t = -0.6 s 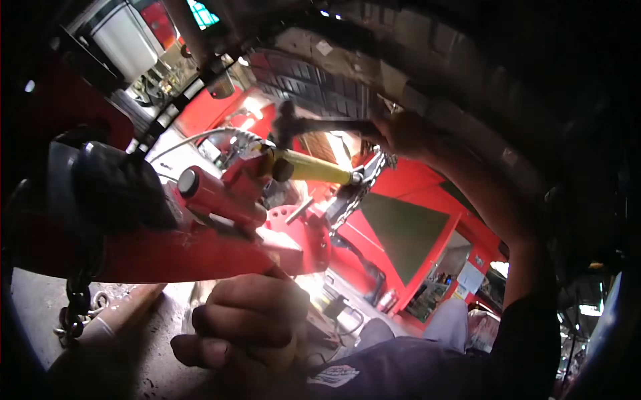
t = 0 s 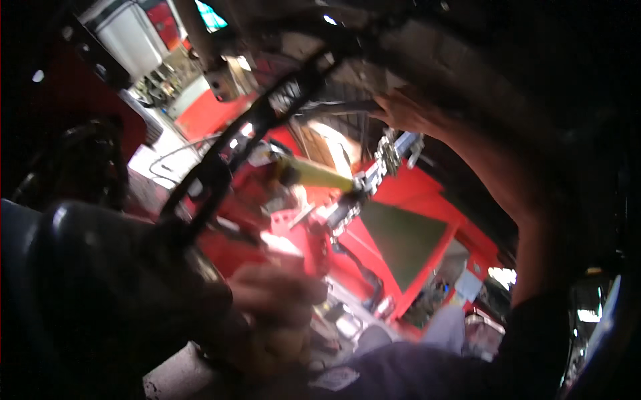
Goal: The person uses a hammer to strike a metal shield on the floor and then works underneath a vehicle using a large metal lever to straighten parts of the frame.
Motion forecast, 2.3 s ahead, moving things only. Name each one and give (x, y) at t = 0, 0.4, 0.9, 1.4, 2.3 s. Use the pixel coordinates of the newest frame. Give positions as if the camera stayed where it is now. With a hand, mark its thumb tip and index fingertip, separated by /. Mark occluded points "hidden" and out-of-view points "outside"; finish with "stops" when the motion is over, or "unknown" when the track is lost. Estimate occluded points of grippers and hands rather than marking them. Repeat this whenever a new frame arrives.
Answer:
metal hammer with dark handle: (325, 108) (302, 120) (300, 128) (353, 127) (361, 165)
left hand: (198, 303)/(236, 299) (236, 306)/(277, 302) (269, 337)/(320, 336) (261, 260)/(257, 250) (328, 303)/(334, 284)
right hand: (377, 116)/(386, 106) (343, 126)/(349, 107) (346, 134)/(354, 118) (402, 132)/(406, 113) (403, 150)/(400, 133)

